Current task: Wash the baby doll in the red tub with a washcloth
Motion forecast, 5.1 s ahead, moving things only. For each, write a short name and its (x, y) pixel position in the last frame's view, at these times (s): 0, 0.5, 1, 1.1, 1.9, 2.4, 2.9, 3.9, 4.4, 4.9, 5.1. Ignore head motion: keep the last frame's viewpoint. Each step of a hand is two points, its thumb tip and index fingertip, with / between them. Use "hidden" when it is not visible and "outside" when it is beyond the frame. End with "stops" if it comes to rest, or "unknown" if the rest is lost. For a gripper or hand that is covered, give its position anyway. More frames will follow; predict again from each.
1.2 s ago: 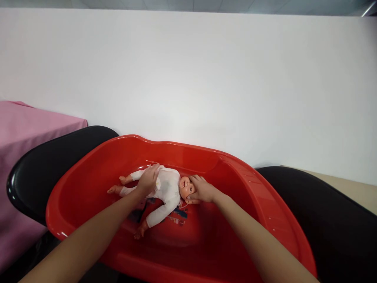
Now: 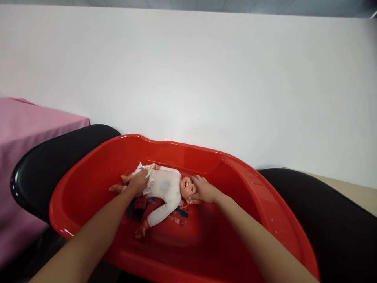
white patterned washcloth: (144, 175) (140, 174) (168, 178) (172, 179) (150, 174) (140, 173) (141, 173) (144, 173) (142, 172) (160, 185) (169, 191)

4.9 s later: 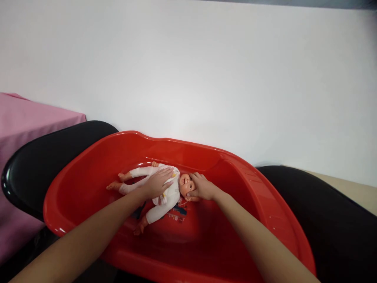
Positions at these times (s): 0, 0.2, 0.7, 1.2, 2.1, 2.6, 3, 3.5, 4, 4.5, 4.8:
white patterned washcloth: (158, 182) (167, 188) (164, 189) (154, 181) (157, 181) stops

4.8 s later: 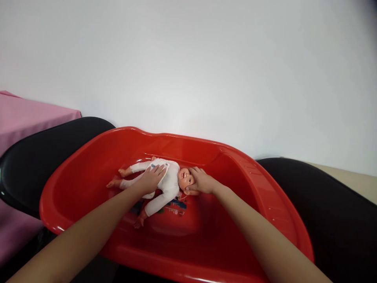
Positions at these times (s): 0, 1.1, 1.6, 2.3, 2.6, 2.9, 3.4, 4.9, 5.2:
white patterned washcloth: (157, 176) (163, 181) (166, 182) (165, 177) (165, 177) (164, 176) (163, 176) hidden (159, 171)
left hand: (156, 184)/(167, 170) (167, 174)/(171, 170) (162, 195)/(177, 182) (157, 185)/(172, 176) (157, 184)/(171, 176) (156, 182)/(168, 174) (154, 180)/(165, 170) unknown

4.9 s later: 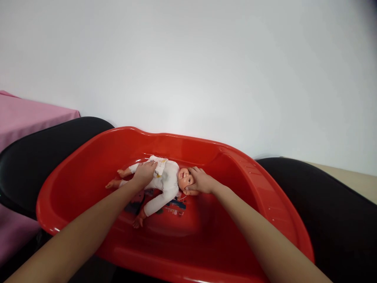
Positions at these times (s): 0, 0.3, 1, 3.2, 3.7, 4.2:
white patterned washcloth: hidden (159, 172) (169, 182) hidden (158, 175) hidden

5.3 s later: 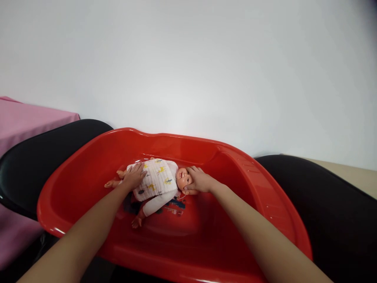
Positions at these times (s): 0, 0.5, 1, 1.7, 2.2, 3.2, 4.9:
left hand: (146, 171)/(144, 164) (142, 171)/(140, 164) (163, 182)/(166, 170) (153, 175)/(153, 165) (145, 172)/(144, 164) (151, 171)/(148, 162) unknown

